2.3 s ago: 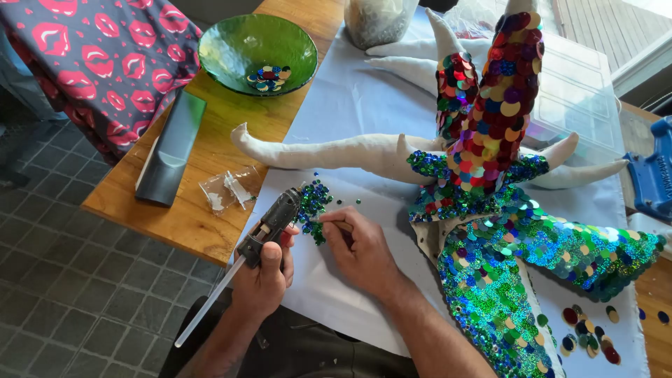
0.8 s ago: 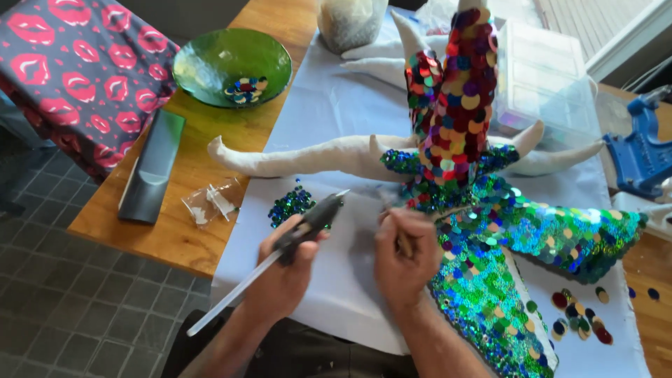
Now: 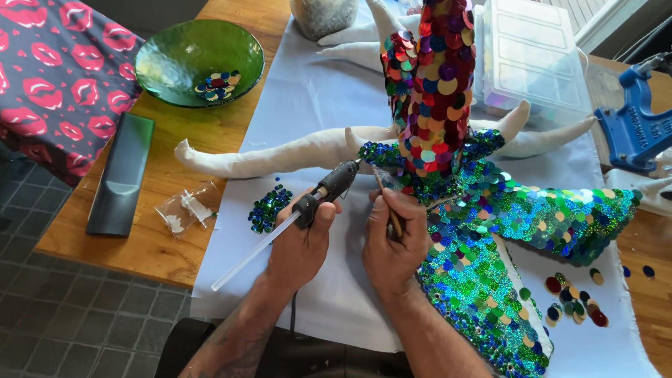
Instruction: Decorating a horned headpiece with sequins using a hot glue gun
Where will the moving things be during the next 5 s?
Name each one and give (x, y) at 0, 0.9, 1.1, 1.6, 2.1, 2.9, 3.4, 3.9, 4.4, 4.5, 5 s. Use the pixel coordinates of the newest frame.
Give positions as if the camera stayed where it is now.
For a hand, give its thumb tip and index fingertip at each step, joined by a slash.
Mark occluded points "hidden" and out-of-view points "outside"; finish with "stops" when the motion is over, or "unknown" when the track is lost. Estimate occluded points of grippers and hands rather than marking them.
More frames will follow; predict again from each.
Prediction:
black hot glue gun: (327, 191) (319, 191) (319, 191) (313, 199) (244, 229) (238, 241) (235, 242) (239, 241) (243, 241) (238, 243) (234, 244)
thin wooden stick tool: (387, 204) (376, 200) (376, 197) (376, 200) (346, 223) (334, 247) (355, 255) (353, 256) (347, 228) (341, 220) (315, 229)
left hand: (325, 199)/(338, 211) (316, 200)/(330, 215) (315, 202)/(329, 217) (313, 217)/(330, 226) (242, 250)/(268, 241) (237, 259)/(262, 248) (241, 259)/(264, 258) (248, 257)/(266, 256) (246, 256)/(265, 252) (244, 259)/(263, 253) (237, 264)/(260, 252)
right hand: (383, 199)/(388, 192) (371, 195)/(375, 186) (370, 193)/(376, 184) (370, 195)/(377, 188) (334, 222)/(330, 210) (321, 247)/(319, 242) (345, 253)/(337, 247) (343, 252)/(335, 247) (347, 219)/(337, 234) (341, 211)/(334, 225) (304, 231)/(301, 230)

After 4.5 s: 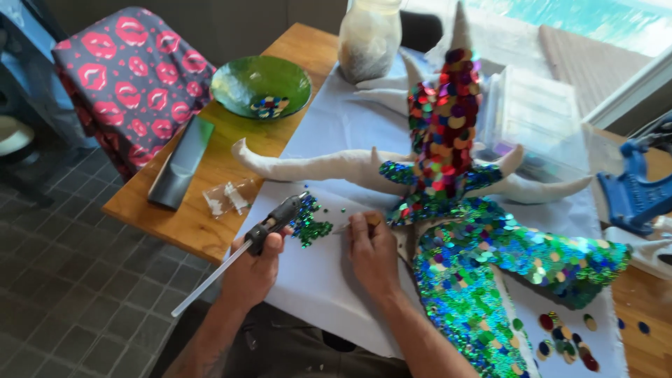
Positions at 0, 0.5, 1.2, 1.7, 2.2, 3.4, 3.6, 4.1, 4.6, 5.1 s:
black hot glue gun: (273, 223) (270, 223) (266, 222) (269, 220) (320, 228) (457, 214) (478, 197) (483, 181) (490, 180) (377, 221)
thin wooden stick tool: (359, 223) (337, 224) (311, 227) (318, 229) (439, 237) (558, 218) (566, 196) (565, 189) (571, 188) (615, 200)
left hand: (276, 235)/(290, 237) (271, 235)/(287, 235) (268, 236)/(285, 235) (271, 234)/(287, 235) (321, 241)/(336, 237) (467, 230)/(463, 229) (489, 210)/(479, 221) (493, 191)/(477, 219) (504, 187)/(486, 216) (403, 242)/(393, 246)
right hand: (360, 215)/(352, 226) (327, 223)/(324, 224) (301, 227)/(297, 225) (309, 228)/(304, 225) (432, 232)/(423, 227) (545, 216)/(550, 205) (569, 195)/(562, 187) (565, 184)/(555, 176) (573, 187)/(562, 178) (622, 206)/(612, 192)

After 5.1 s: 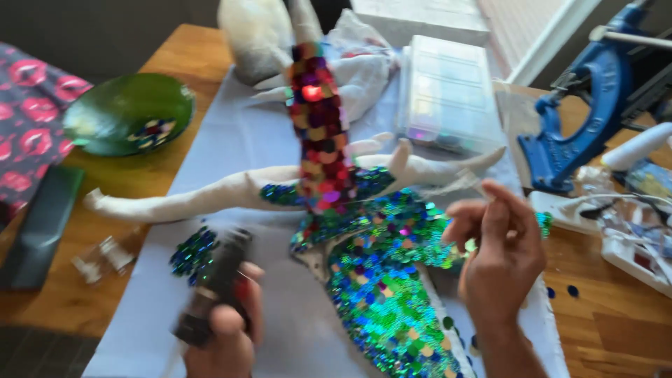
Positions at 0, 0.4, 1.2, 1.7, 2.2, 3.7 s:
black hot glue gun: (215, 286) (192, 196) (205, 158) (202, 168) (153, 231) (239, 320)
thin wooden stick tool: (489, 196) (425, 160) (445, 195) (445, 195) (457, 244) (305, 327)
sequined horned headpiece: (336, 213) (336, 213) (343, 220) (342, 222) (328, 225) (328, 225)
left hand: (219, 325)/(264, 296) (248, 206)/(224, 201) (273, 168)/(236, 161) (269, 179)/(232, 171) (216, 240)/(182, 231) (216, 341)/(217, 314)
right hand: (496, 203)/(486, 187) (398, 170)/(426, 142) (406, 189)/(434, 173) (402, 186)/(433, 170) (453, 231)/(454, 220) (305, 332)/(308, 330)

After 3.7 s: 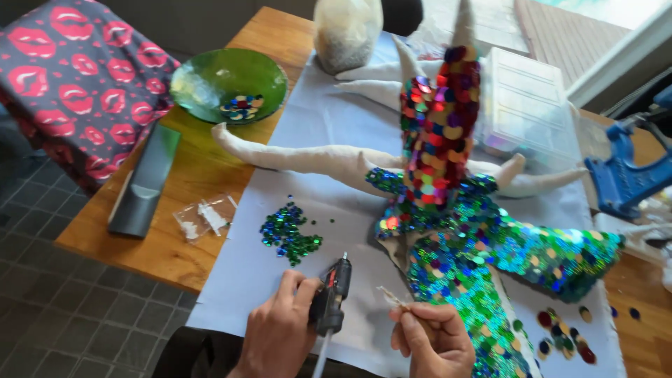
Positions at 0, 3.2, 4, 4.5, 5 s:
black hot glue gun: (333, 295) (366, 333) stops
thin wooden stick tool: (407, 309) outside outside outside (387, 373)
left hand: (310, 312)/(317, 286) (220, 319)/(241, 347) outside (329, 333)/(349, 329) outside
right hand: (407, 314)/(410, 312) outside outside unknown

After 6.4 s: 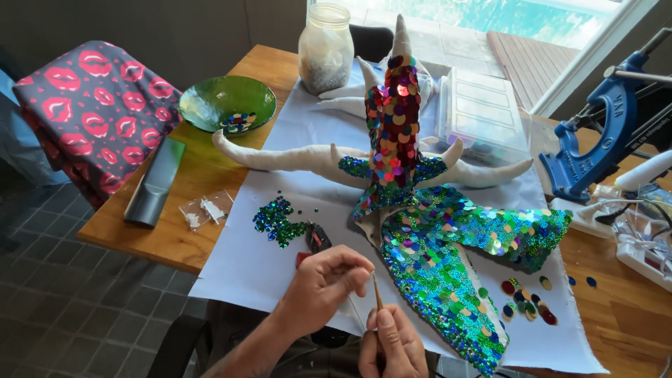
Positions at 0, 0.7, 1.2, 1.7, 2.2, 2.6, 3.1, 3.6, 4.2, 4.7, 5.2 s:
black hot glue gun: (317, 240) (317, 240) (317, 240) (317, 240) (329, 247) (324, 268) (315, 267) (312, 256) stops
thin wooden stick tool: (378, 298) (365, 309) (369, 305) (375, 300) (396, 288) (375, 273) (364, 271) (357, 268) (363, 268) (359, 272) (363, 273)
left hand: (365, 270)/(370, 272) (336, 238)/(337, 244) (368, 285)/(369, 287) (323, 267)/(302, 258) (315, 283)/(312, 246) (328, 316)/(326, 284) (316, 304)/(328, 300) (311, 292)/(335, 286) (313, 289)/(339, 291) (311, 287)/(338, 294) (318, 288)/(338, 285)
right hand: (382, 312)/(366, 329) (370, 320)/(361, 341) (373, 312)/(359, 329) (378, 308)/(372, 301) (398, 302)/(398, 287) (378, 287)/(380, 276) (359, 283)/(364, 285) (354, 280)/(358, 275) (364, 281)/(356, 289) (361, 283)/(359, 289) (366, 285)/(364, 289)

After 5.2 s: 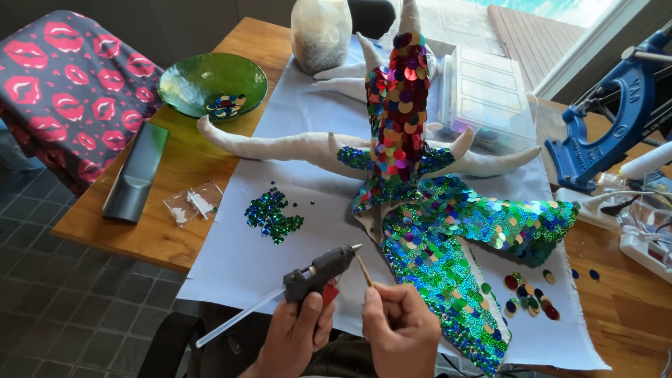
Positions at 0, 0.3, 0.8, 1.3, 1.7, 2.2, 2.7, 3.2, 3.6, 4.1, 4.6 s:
black hot glue gun: (319, 273) (324, 281) (322, 279) (315, 274) (323, 278) (319, 275) (313, 270) (316, 272) (227, 256) (250, 239) (447, 153)
thin wooden stick tool: (368, 278) (369, 271) (366, 267) (357, 267) (363, 265) (369, 275) (356, 281) (363, 279) (366, 271) (336, 242) (375, 271)
left hand: (319, 293)/(340, 287) (323, 298)/(346, 293) (320, 298)/(342, 298) (314, 291)/(338, 290) (321, 295)/(333, 314) (316, 292)/(339, 289) (309, 288)/(333, 286) (310, 294)/(334, 286) (260, 279)/(261, 269) (277, 267)/(285, 260) (418, 180)/(393, 212)
right hand: (371, 292)/(368, 296) (364, 283)/(370, 279) (360, 276)/(365, 278) (353, 284)/(358, 277) (357, 280)/(362, 274) (364, 288)/(370, 284) (355, 294)/(359, 280) (359, 294)/(363, 283) (358, 277)/(361, 263) (328, 235)/(326, 235) (368, 270)/(363, 269)

